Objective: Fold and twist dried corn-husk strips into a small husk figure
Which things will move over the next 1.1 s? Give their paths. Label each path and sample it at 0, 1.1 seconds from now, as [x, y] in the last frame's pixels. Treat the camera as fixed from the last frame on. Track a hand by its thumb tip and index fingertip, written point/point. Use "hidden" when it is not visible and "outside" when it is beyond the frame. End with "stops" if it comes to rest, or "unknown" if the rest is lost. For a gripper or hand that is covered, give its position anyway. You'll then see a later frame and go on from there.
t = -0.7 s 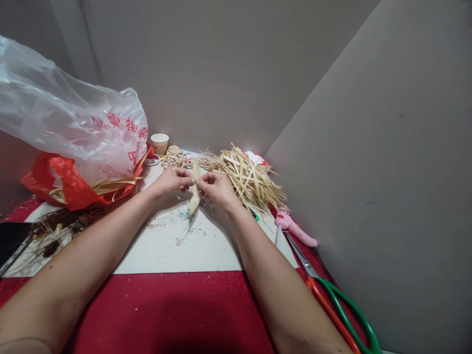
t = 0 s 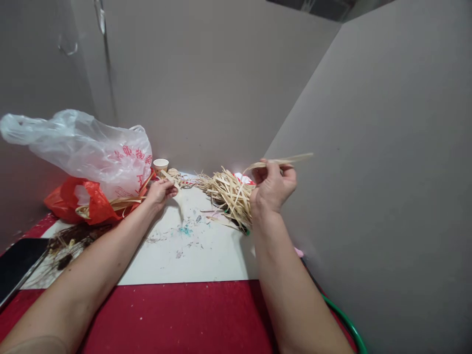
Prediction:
left hand: [177, 183]/[172, 184] [194, 201]/[191, 200]
right hand: [261, 162]/[267, 165] [220, 199]/[230, 177]

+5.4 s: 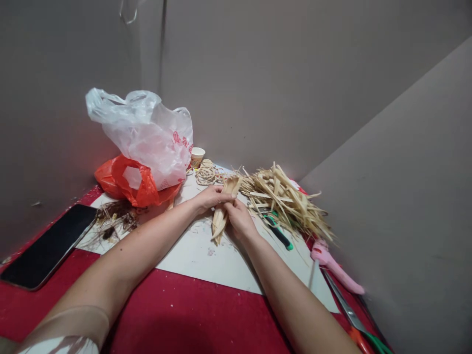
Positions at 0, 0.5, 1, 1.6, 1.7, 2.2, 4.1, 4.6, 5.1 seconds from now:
bunch of dried corn husks: [223, 205] [205, 130] [197, 126] [206, 185] [206, 185] [206, 185] hidden [213, 185] [214, 189]
wide pale corn husk: hidden hidden hidden [221, 201] [220, 199] [217, 197] [246, 190] [231, 192] [227, 196]
left hand: [237, 197]/[234, 198] [225, 124]/[222, 126] [221, 119]/[216, 121] [228, 187]/[217, 186] stops
right hand: [219, 200]/[217, 202] [199, 202]/[195, 202] unknown

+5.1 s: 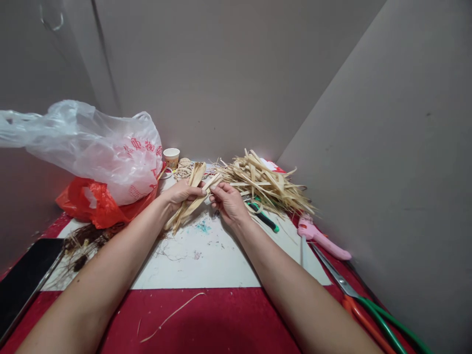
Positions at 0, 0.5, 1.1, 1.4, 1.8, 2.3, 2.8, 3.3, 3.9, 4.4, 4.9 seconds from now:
bunch of dried corn husks: [187, 192] [185, 191] [186, 191] [188, 190] [190, 190] [185, 186] [179, 186] [186, 190] [189, 188] [178, 183] [178, 187]
wide pale corn husk: [201, 197] [199, 199] [200, 201] [199, 202] [200, 202] [201, 194] [194, 193] [205, 203] [204, 203] [191, 181] [198, 196]
thin corn husk strip: hidden hidden hidden hidden hidden [222, 183] [260, 179] [221, 189] [217, 190] [230, 183] [274, 154]
left hand: [209, 195]/[204, 190] [207, 190]/[198, 188] [208, 191]/[196, 189] [206, 193]/[198, 189] [206, 194]/[200, 192] [206, 184]/[195, 182] [198, 181]/[187, 179] [208, 192]/[192, 186] [206, 195]/[196, 192] [199, 181]/[186, 178] [199, 184]/[188, 180]
right hand: [209, 186]/[216, 190] [206, 190]/[214, 194] [207, 190]/[211, 191] [206, 191]/[210, 193] [206, 192]/[210, 194] [215, 187]/[221, 190] [251, 176]/[260, 180] [207, 192]/[213, 195] [208, 196]/[212, 202] [232, 178]/[233, 180] [271, 166]/[271, 166]

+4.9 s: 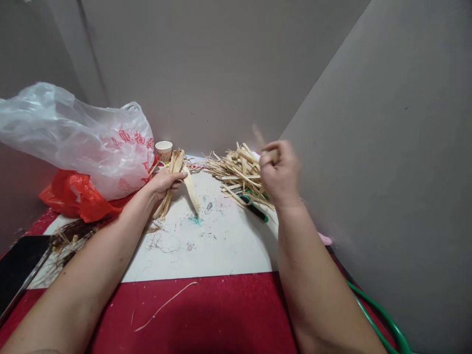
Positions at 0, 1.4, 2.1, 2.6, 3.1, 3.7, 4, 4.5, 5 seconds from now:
bunch of dried corn husks: [170, 181] [184, 181] [172, 180] [185, 182] [183, 181] [182, 180] [179, 183] [188, 191] [180, 192]
wide pale corn husk: [190, 189] [202, 189] [195, 188] [206, 200] [197, 184] [197, 182] hidden hidden hidden
left hand: [191, 177]/[180, 174] [201, 189]/[190, 185] [194, 177]/[183, 177] [201, 192]/[195, 190] [200, 188]/[195, 187] [202, 183]/[194, 181] [197, 172]/[198, 177] [206, 185]/[206, 191] [196, 178]/[199, 185]
right hand: [261, 158]/[261, 158] [208, 188]/[210, 190] [246, 170]/[250, 172] [201, 190]/[203, 194] [236, 176]/[233, 179] [205, 184]/[204, 186] [232, 180]/[230, 182] [203, 178]/[205, 187] [206, 178]/[211, 178]

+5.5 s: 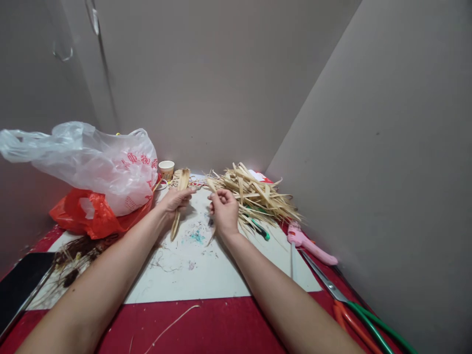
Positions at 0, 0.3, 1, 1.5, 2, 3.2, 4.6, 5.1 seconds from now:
narrow tapered corn husk: [215, 200] [200, 212] [205, 194] [195, 204] [199, 226] [197, 221] [181, 188] [187, 204]
thin corn husk strip: hidden hidden hidden hidden hidden hidden [233, 194] [308, 164]
left hand: [198, 189]/[188, 192] [202, 195]/[190, 193] [196, 190]/[188, 191] [197, 196]/[186, 195] [201, 209]/[192, 207] [204, 206]/[193, 205] [186, 190]/[177, 190] [193, 190]/[182, 192]
right hand: [211, 193]/[215, 195] [200, 197]/[200, 198] [207, 198]/[206, 196] [195, 204]/[193, 199] [203, 202]/[203, 201] [203, 204]/[205, 208] [238, 182]/[242, 186] [284, 160]/[289, 165]

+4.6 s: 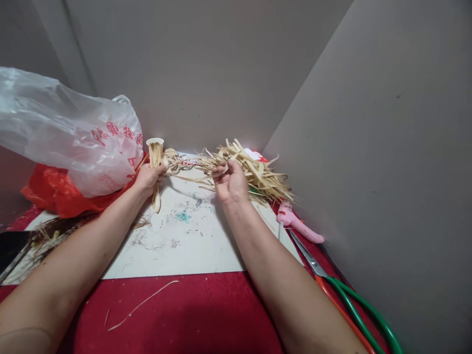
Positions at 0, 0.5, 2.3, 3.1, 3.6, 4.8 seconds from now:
bunch of dried corn husks: [156, 174] [158, 177] [165, 175] [174, 183] [170, 182] [179, 187]
narrow tapered corn husk: [165, 166] [172, 183] [177, 164] [193, 191] [241, 153] hidden
thin corn husk strip: [220, 172] [303, 131] [222, 175] [205, 182] [238, 149] hidden
left hand: [171, 169]/[161, 168] [177, 169]/[166, 171] [181, 169]/[174, 168] [195, 183]/[184, 181] [177, 166]/[180, 170] [193, 175]/[185, 180]
right hand: [226, 158]/[230, 163] [274, 127]/[280, 133] [215, 172]/[215, 174] [185, 172]/[192, 177] [240, 162]/[241, 168] [194, 172]/[200, 179]

